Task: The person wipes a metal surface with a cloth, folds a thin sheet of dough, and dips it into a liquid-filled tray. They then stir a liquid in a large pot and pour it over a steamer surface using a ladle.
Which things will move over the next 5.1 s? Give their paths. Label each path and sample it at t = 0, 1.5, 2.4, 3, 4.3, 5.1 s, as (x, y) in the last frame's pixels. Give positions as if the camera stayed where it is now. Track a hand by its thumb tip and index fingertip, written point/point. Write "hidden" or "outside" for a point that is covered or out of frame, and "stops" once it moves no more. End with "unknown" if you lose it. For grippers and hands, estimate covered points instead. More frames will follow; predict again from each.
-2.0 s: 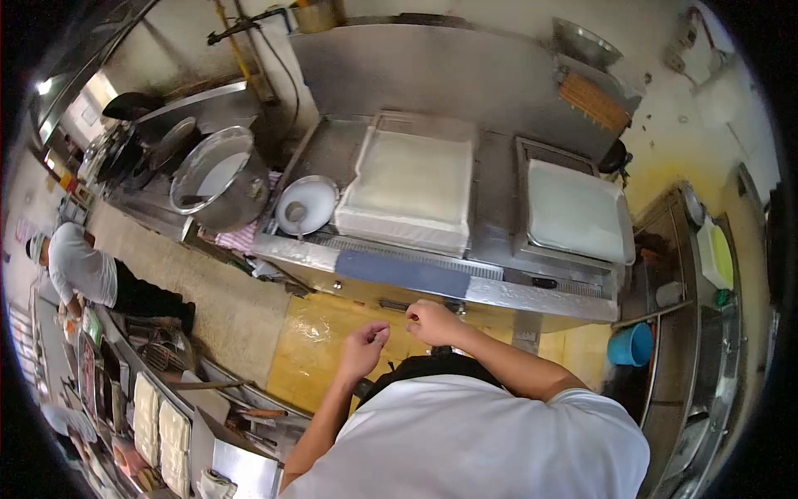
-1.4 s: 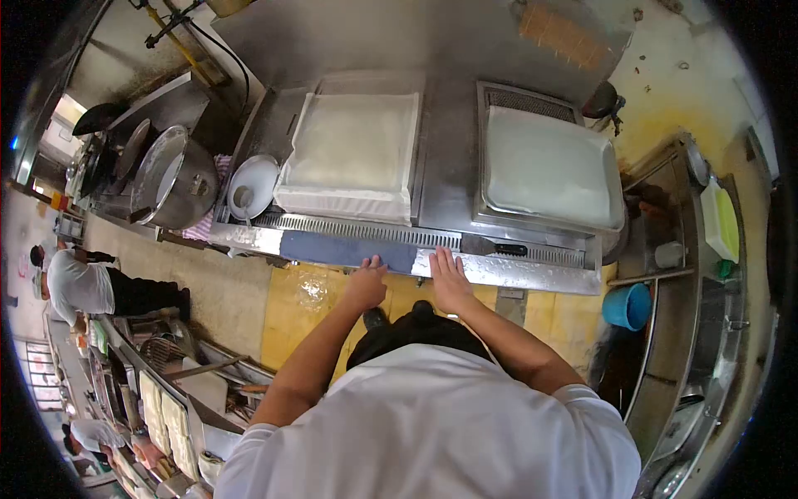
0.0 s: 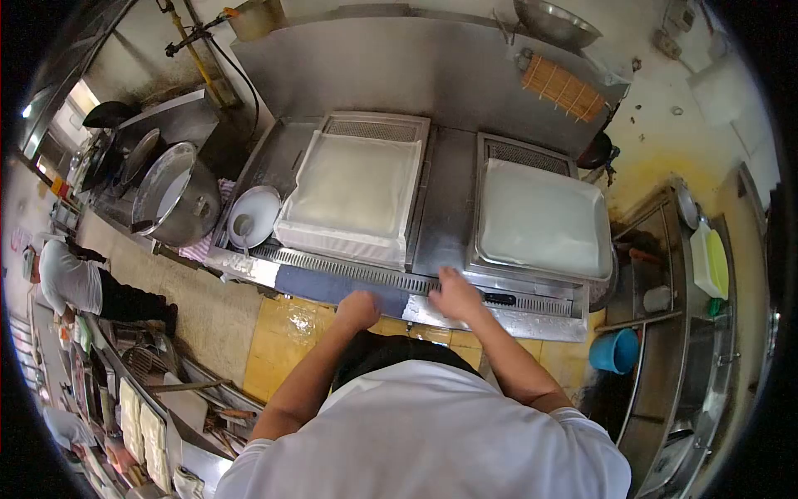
white steaming cloth with rice sheet: (352, 195) (360, 198) (292, 212) (173, 435) outside outside
left hand: (378, 307)/(374, 306) (314, 128)/(313, 129) (161, 231)/(160, 232) outside unknown
right hand: (430, 296)/(442, 270) (421, 141)/(423, 141) (357, 127)/(361, 123) (74, 365)/(71, 359) outside outside

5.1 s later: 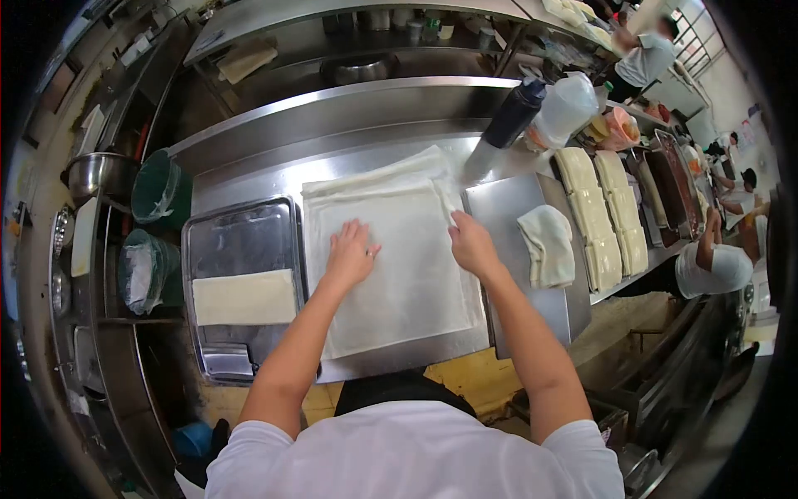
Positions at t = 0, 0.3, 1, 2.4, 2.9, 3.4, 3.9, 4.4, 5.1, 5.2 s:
white steaming cloth with rice sheet: (399, 256) (391, 257) (389, 251) (392, 290) (388, 289) (376, 284) (378, 281) (387, 280) (410, 307) (417, 309)
left hand: (375, 247)/(363, 226) (354, 208)/(339, 188) (327, 214)/(312, 193) (319, 273)/(322, 258) (315, 271)/(317, 264) (311, 259)/(311, 255) (313, 246)/(314, 243) (313, 242)/(311, 238) (407, 376)/(403, 358) (448, 387)/(448, 368)
right hand: (452, 228)/(454, 216) (414, 192)/(426, 174) (427, 193)/(441, 179) (399, 201)/(408, 171) (358, 204)/(365, 165) (317, 198)/(335, 155) (353, 183)/(373, 150) (432, 234)/(432, 219) (464, 382)/(469, 364) (473, 391)/(480, 374)

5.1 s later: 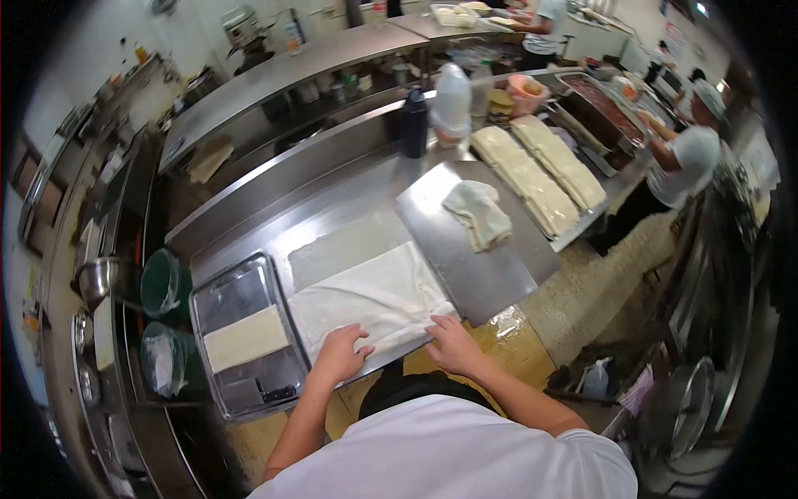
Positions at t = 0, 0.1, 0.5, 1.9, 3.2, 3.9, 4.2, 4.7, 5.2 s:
white steaming cloth with rice sheet: (372, 303) (374, 300) (394, 307) (394, 307) hidden hidden hidden hidden hidden
left hand: (372, 350)/(365, 337) (406, 348)/(402, 332) (484, 363)/(487, 353) outside outside outside stops
right hand: (430, 347)/(429, 329) (437, 350)/(438, 332) (506, 377)/(512, 365) outside outside outside outside outside unknown

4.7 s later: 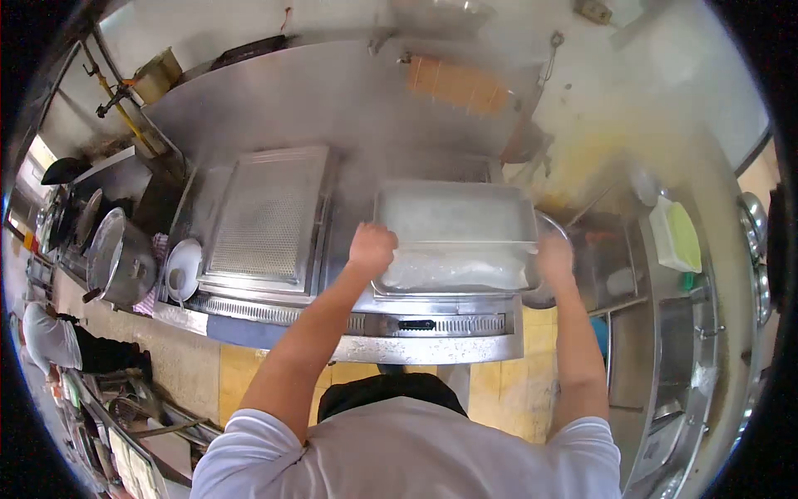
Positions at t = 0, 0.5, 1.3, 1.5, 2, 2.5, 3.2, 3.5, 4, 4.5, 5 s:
wet white steaming cloth: (459, 263) (455, 187) (136, 218) (123, 227) (132, 256) (234, 268) (254, 232) (258, 231) (247, 228) (240, 226) (235, 220)
left hand: (386, 249)/(388, 248) (296, 113)/(304, 119) (68, 184)/(72, 178) (64, 195)/(66, 188) (99, 223)/(103, 221) (196, 235)/(197, 235) (217, 180)/(217, 181) (222, 174)/(221, 174) (213, 180)/(214, 172) (216, 185)/(222, 175) (206, 211)/(209, 201)
right hand: (539, 248)/(542, 244) (637, 143)/(630, 148) (181, 113)/(208, 113) (144, 146)/(171, 143) (189, 220)/(200, 224) (302, 238)/(308, 240) (324, 176)/(332, 176) (326, 171)/(336, 167) (276, 185)/(293, 172) (216, 186)/(220, 184) (202, 255)/(204, 255)

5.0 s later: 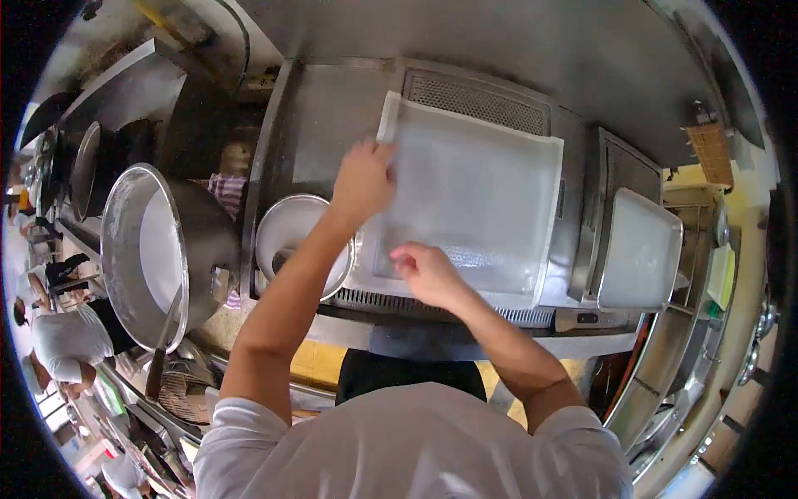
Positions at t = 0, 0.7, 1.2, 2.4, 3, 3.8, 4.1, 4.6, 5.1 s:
wet white steaming cloth: (464, 202) (481, 218) (462, 208) (456, 218) stops
metal ladle with wooden handle: (168, 322) (168, 322) (168, 322) (168, 322) (168, 322) (168, 322) (168, 322) (143, 298) (174, 280)
left hand: (388, 171)/(395, 151) (432, 282)/(437, 266) (438, 323)/(442, 312) (375, 351)/(375, 340) (497, 356)/(501, 343) (438, 375)/(437, 362) (286, 406)/(272, 394) (198, 406)/(187, 394) (160, 395)/(148, 383)
right hand: (401, 263)/(395, 256) (547, 249)/(547, 238) (551, 142)/(565, 116) (413, 263)/(416, 261) (593, 290)/(598, 290) (451, 387)/(445, 377) (289, 417)/(267, 399) (111, 366)/(105, 362) (152, 371)/(158, 363)

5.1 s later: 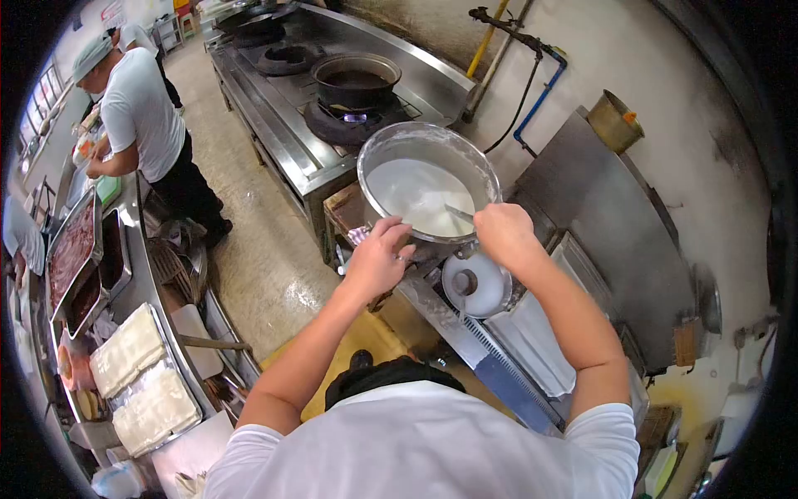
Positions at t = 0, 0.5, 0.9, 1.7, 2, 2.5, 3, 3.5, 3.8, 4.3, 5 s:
metal ladle with wooden handle: (463, 216) (445, 228) (470, 207) (456, 209) (482, 219) (451, 224) (456, 205) (486, 221) (501, 231) (459, 166) (409, 147)
small metal strainer: (464, 284) (464, 284) (464, 284) (464, 284) (464, 284) (464, 284) (464, 284) (464, 284) (464, 284) (465, 283) (534, 193)
left hand: (411, 248)/(409, 230) (425, 234)/(418, 228) (427, 234)/(419, 229) (428, 234)/(419, 231) (428, 234)/(419, 230) (427, 234)/(419, 229) (430, 233)/(422, 228) (535, 282)/(548, 270) (554, 243)/(563, 243) (479, 141)/(488, 134) (410, 117)/(409, 112)
right hand: (489, 232)/(489, 234) (485, 249)/(485, 248) (507, 240)/(504, 229) (487, 245)/(491, 240) (521, 228)/(524, 228) (483, 236)/(492, 250) (505, 262)/(498, 263) (543, 307)/(536, 287) (556, 286)/(541, 274) (460, 300)/(466, 306) (526, 205)/(521, 209)

